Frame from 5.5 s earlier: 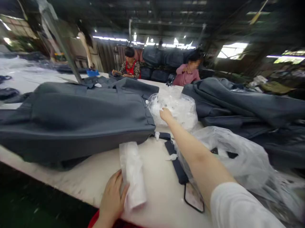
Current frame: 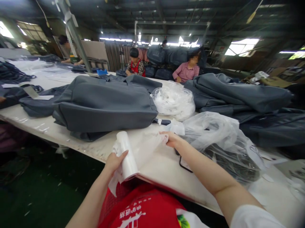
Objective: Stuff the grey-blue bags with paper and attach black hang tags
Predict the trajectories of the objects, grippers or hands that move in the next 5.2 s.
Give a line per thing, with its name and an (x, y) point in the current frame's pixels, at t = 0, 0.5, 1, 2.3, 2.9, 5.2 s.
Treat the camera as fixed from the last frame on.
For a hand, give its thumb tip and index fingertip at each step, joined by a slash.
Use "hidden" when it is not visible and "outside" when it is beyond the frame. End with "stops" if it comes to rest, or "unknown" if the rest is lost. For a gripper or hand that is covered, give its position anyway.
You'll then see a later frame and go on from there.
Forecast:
roll of thin white plastic bags: (127, 155) (158, 141) (150, 149) (156, 136) (143, 146) (150, 152)
crumpled wad of white plastic: (114, 174) (90, 155) (78, 176) hidden (107, 168) hidden
left hand: (128, 151)/(123, 153) (86, 143)/(84, 142) (69, 163)/(72, 161) unknown
right hand: (157, 134)/(157, 138) (219, 91)/(211, 89) (123, 133)/(118, 126) (123, 137)/(125, 140) (145, 135)/(148, 129) (129, 135)/(134, 139)

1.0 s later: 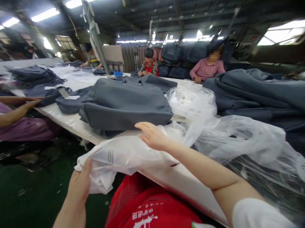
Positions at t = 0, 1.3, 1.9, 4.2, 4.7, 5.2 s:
roll of thin white plastic bags: (164, 152) (171, 139) (157, 148) (163, 155) (167, 145) (160, 147)
crumpled wad of white plastic: (98, 171) hidden (122, 166) hidden (131, 165) (119, 152)
right hand: (139, 135)/(134, 127) (137, 137)/(140, 141) (159, 137)/(162, 130) (142, 136)/(148, 141) (162, 133)/(165, 128) (175, 133)/(176, 131)

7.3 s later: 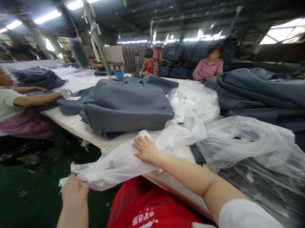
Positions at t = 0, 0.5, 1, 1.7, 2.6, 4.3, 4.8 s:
roll of thin white plastic bags: (147, 142) (146, 144) (158, 153) (162, 138) (177, 144) (179, 146) (179, 146)
crumpled wad of white plastic: (91, 175) (93, 177) (95, 178) (138, 155) (132, 171) hidden (171, 133)
right hand: (134, 155)/(133, 145) (133, 155)/(134, 146) (150, 139)/(148, 133) (168, 145)/(170, 133) unknown

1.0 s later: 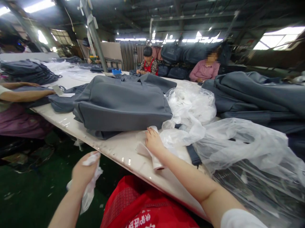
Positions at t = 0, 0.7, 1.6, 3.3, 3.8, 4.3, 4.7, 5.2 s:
roll of thin white plastic bags: (155, 153) (159, 138) (174, 145) (176, 146) stops
crumpled wad of white plastic: (88, 181) (135, 155) (127, 172) hidden (169, 134) (185, 104) hidden hidden
left hand: (98, 156)/(99, 154) (153, 146)/(152, 146) (143, 152)/(143, 153) unknown
right hand: (148, 139)/(145, 133) (166, 145)/(168, 133) unknown

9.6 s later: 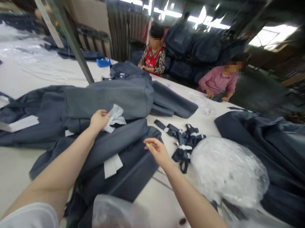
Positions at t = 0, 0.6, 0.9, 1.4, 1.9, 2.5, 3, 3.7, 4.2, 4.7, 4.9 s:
roll of thin white plastic bags: (173, 212) (173, 212) (173, 212) outside outside outside outside outside (177, 224) outside outside
crumpled bunch of white plastic sheets: (113, 118) outside hidden hidden hidden hidden hidden hidden hidden hidden hidden
left hand: (109, 115)/(105, 113) outside outside unknown
right hand: (145, 145)/(144, 143) outside outside unknown

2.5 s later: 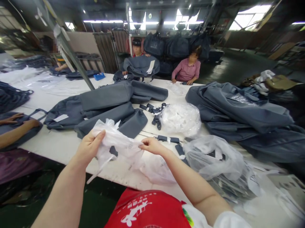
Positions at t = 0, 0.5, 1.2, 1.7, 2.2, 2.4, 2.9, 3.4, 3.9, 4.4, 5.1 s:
roll of thin white plastic bags: (158, 167) (158, 168) (159, 168) (162, 161) (163, 167) (164, 171) (168, 167) (173, 165) (172, 168) (164, 173) (163, 170)
crumpled bunch of white plastic sheets: (107, 144) (108, 150) (135, 160) (103, 161) (83, 153) (123, 171) (128, 159) (112, 142) (143, 156) (142, 150) (150, 154)
left hand: (106, 132)/(107, 136) (111, 137)/(117, 141) (143, 148)/(143, 141) (100, 143)/(103, 144) (93, 146)/(89, 137) (136, 153)/(133, 158) (132, 145)/(125, 150) (112, 134)/(107, 133) (148, 137)/(146, 140) (135, 135)/(135, 138) (165, 150)/(162, 142)
right hand: (139, 148)/(141, 150) (146, 142)/(147, 148) (139, 136)/(137, 134) (132, 151)/(133, 153) (138, 141)/(138, 146) (136, 147)/(139, 151) (154, 143)/(157, 148) (165, 132)/(167, 137) (160, 154)/(162, 153) (172, 142)/(171, 146) (161, 139)/(163, 143)

